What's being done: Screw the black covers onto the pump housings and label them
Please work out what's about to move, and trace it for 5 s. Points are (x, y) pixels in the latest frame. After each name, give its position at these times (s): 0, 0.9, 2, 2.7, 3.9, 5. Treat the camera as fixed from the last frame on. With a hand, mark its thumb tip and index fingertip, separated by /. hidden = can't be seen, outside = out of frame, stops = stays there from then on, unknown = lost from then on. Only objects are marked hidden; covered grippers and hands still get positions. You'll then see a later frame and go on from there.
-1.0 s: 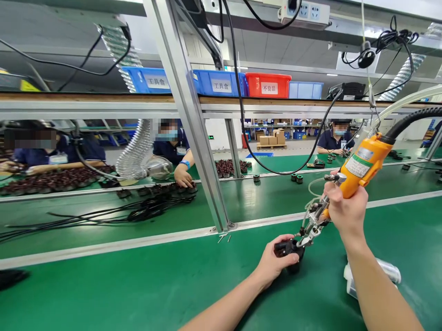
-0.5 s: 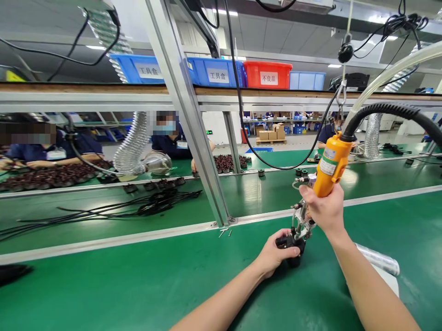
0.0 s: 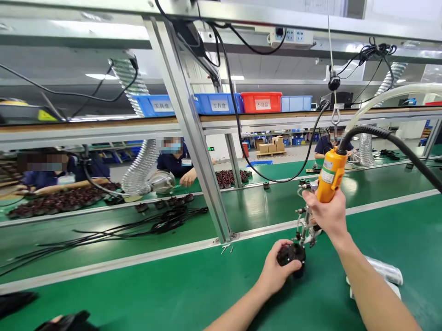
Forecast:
orange electric screwdriver: (328, 182) (377, 176) (335, 179) (319, 183) (339, 179) (347, 179)
black pump housing: (294, 258) (301, 221) stops
black pump housing: hidden (103, 325) (296, 268) (294, 268) (291, 263) (289, 264)
left hand: (300, 262)/(293, 244) (130, 300)/(121, 300) (299, 264)/(295, 254) (299, 266)/(290, 259) (301, 270)/(295, 255) (296, 271)/(285, 252)
right hand: (304, 192)/(317, 186) (348, 185)/(350, 184) (307, 193)/(318, 186) (295, 197)/(307, 193) (311, 196)/(320, 186) (314, 190)/(330, 182)

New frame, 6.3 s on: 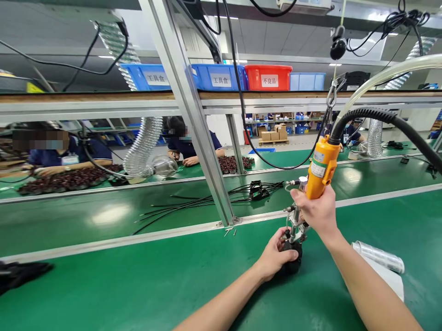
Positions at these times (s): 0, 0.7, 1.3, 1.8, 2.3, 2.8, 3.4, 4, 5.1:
orange electric screwdriver: (318, 173) (360, 164) (348, 166) (326, 170) (375, 162) (370, 163) (334, 172) (328, 176) hidden
black pump housing: (291, 255) (294, 250) (296, 250) (296, 249) (292, 247) (276, 232) (292, 219) stops
left hand: (298, 257)/(295, 233) (297, 251)/(293, 236) (299, 251)/(295, 238) (299, 250)/(295, 237) (301, 262)/(289, 242) (284, 239)/(274, 222) (287, 247)/(283, 225) (287, 251)/(284, 230) (296, 252)/(286, 229)
right hand: (290, 192)/(307, 189) (327, 175)/(336, 173) (314, 179)/(327, 178) (299, 186)/(314, 181) (338, 170)/(354, 176) (336, 172)/(351, 180) (311, 183)/(325, 187) (308, 189)/(322, 196) unknown

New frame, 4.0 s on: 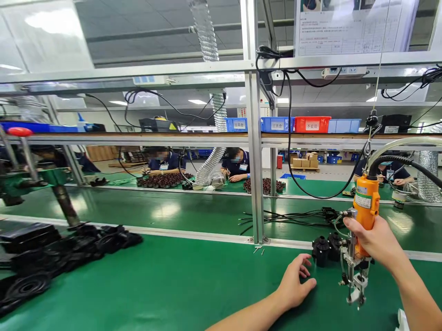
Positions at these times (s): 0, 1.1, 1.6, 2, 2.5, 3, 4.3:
orange electric screwdriver: (364, 210) hidden hidden hidden (413, 209) (384, 204) (402, 205)
black pump housing: hidden hidden (133, 290) (174, 290) (329, 291) stops
left hand: (314, 287)/(313, 261) (325, 293)/(314, 262) (240, 268)/(239, 261) (191, 276)/(184, 273) (340, 295)/(335, 281) (341, 293)/(336, 282) (338, 299)/(331, 277)

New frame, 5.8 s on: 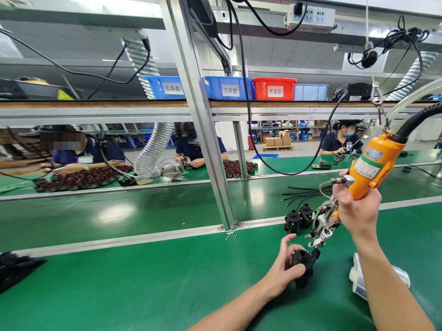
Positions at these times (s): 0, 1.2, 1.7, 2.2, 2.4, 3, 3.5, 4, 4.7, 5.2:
orange electric screwdriver: (365, 173) (329, 185) (370, 178) (356, 178) (358, 178) (331, 180) (344, 179) (346, 179) (341, 183) (333, 189)
black pump housing: (302, 266) (296, 266) (294, 257) (295, 259) (295, 259) (296, 261) (294, 262) (278, 243) (280, 228) (278, 228)
left hand: (306, 270)/(298, 242) (305, 269)/(304, 242) (299, 259)/(289, 245) (305, 263)/(299, 246) (305, 264)/(299, 246) (307, 263)/(302, 247) (304, 272)/(295, 250) (283, 249)/(278, 236) (277, 249)/(272, 221) (277, 252)/(271, 221)
right hand: (332, 186)/(343, 180) (298, 200)/(312, 197) (329, 187)/(343, 182) (319, 193)/(332, 184) (323, 194)/(335, 185) (302, 197)/(317, 193) (312, 190)/(325, 186) (323, 183)/(333, 184) (316, 191)/(324, 192) (310, 193)/(318, 195)

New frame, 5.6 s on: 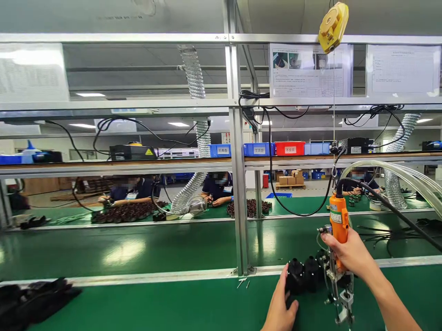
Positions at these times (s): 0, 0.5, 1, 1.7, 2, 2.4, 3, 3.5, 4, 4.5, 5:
orange electric screwdriver: (339, 228) (338, 229) (338, 229) (337, 228) (337, 229) (352, 222) stops
left hand: (297, 309)/(288, 266) (297, 309)/(288, 267) (296, 308)/(288, 267) (296, 308)/(288, 266) (295, 307)/(287, 266) (312, 326)/(325, 308) outside outside outside outside outside
right hand: (322, 235)/(333, 238) (322, 236)/(333, 241) (320, 237)/(332, 240) (319, 238)/(329, 240) (319, 238)/(329, 241) (336, 233)/(344, 234) outside outside outside outside outside

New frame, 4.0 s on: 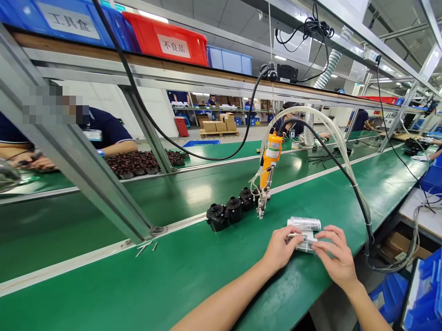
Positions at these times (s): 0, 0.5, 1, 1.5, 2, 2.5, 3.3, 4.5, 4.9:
black pump housing: (233, 210) (233, 210) (233, 210) (233, 210) (233, 210) (233, 210) (233, 210) (231, 235) (233, 235)
black pump housing: (217, 217) (217, 217) (217, 217) (217, 217) (217, 217) (220, 243) (222, 245) (210, 261) (210, 261)
rolled white label sheet: (304, 234) (303, 233) (302, 233) (306, 236) (299, 248) stops
small silver label: hidden hidden (319, 242) (307, 244) (279, 235) (216, 245) (212, 252) hidden hidden
small silver label: hidden (325, 216) (321, 212) (324, 216) (291, 211) (225, 208) (221, 209) (230, 236) (230, 238)
left hand: (303, 239)/(303, 238) (299, 233)/(297, 240) (302, 243)/(304, 241) (301, 242)/(306, 242) (225, 211)/(215, 187) (212, 227)/(222, 208) (216, 227)/(226, 207) (232, 217)/(227, 200) (233, 218)/(228, 201)
right hand: (317, 245)/(312, 242) (315, 239)/(322, 223) (316, 239)/(332, 218) (315, 242)/(327, 223) (287, 245)/(294, 225) (225, 237)/(232, 208) (223, 245)/(221, 216) (235, 228)/(243, 209) (233, 232)/(239, 210)

